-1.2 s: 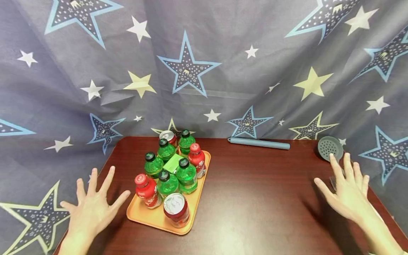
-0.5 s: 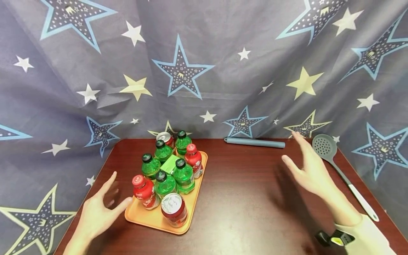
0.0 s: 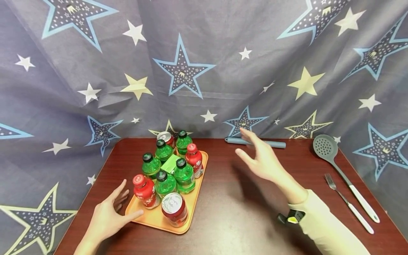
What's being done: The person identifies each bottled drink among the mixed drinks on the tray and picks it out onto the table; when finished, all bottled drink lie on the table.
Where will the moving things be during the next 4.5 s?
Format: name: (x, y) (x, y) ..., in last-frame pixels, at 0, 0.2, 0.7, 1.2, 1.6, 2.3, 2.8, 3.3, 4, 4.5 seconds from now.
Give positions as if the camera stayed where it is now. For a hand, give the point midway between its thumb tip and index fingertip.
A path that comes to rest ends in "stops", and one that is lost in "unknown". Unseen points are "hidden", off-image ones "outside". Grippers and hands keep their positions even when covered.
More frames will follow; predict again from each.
red cola bottle: (194, 160) (194, 160) (194, 160) (194, 160) (197, 157) (218, 141) (230, 142) (240, 143) stops
left hand: (133, 193) (135, 195) (139, 201) (140, 206) stops
right hand: (234, 139) (217, 141) (196, 146) (186, 153) (190, 149) (213, 133) (226, 133) (237, 134) (239, 137) (237, 124)

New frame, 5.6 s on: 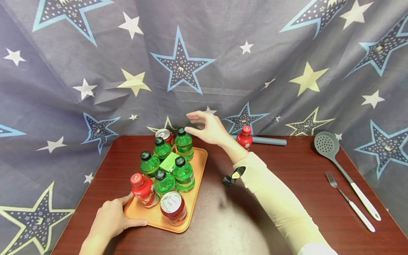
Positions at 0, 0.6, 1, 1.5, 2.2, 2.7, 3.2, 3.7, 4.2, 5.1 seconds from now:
green soda bottle with black cap: (184, 144) (184, 145) (184, 144) (190, 142) (207, 136) (230, 131) (260, 126) (270, 130) (273, 134) (262, 141)
right hand: (183, 122) (177, 135) (177, 137) (183, 134) (201, 128) (227, 122) (258, 117) (268, 121) (271, 125) (260, 132)

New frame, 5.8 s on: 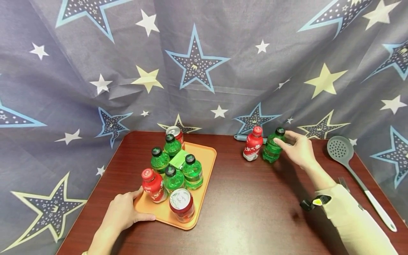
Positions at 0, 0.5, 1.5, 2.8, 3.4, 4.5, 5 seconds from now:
green soda bottle with black cap: (193, 172) (193, 172) (193, 172) (193, 172) (192, 172) (199, 167) (215, 163)
right hand: (273, 136) (273, 137) (250, 129) (191, 159) (184, 165) (192, 161) (209, 157)

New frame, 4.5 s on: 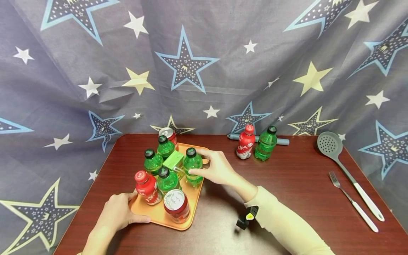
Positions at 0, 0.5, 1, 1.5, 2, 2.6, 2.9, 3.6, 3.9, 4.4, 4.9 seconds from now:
green soda bottle with black cap: (193, 167) (209, 163) (230, 160) (252, 156) (270, 154) (288, 147) (290, 145) (288, 145) stops
right hand: (186, 162) (202, 157) (223, 155) (246, 152) (267, 148) (287, 142) (287, 140) stops

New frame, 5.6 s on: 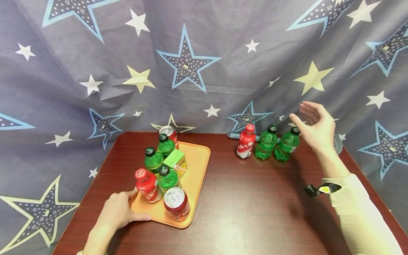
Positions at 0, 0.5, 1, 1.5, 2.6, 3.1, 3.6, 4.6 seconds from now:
green soda bottle with black cap: (168, 179) (168, 179) (168, 179) (168, 179) (168, 179) (168, 179) (169, 177) (201, 152)
right hand: (290, 109) (251, 107) (210, 121) (180, 142) (160, 169) (158, 172) (158, 168) (194, 137)

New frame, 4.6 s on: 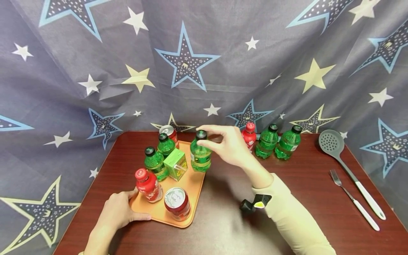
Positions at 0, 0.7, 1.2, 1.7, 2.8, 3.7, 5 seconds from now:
green soda bottle with black cap: (201, 152) (240, 144) (262, 144) (279, 149) (314, 145) (310, 145) (309, 147)
right hand: (193, 137) (235, 128) (260, 128) (279, 132) (318, 127) (314, 128) (291, 102)

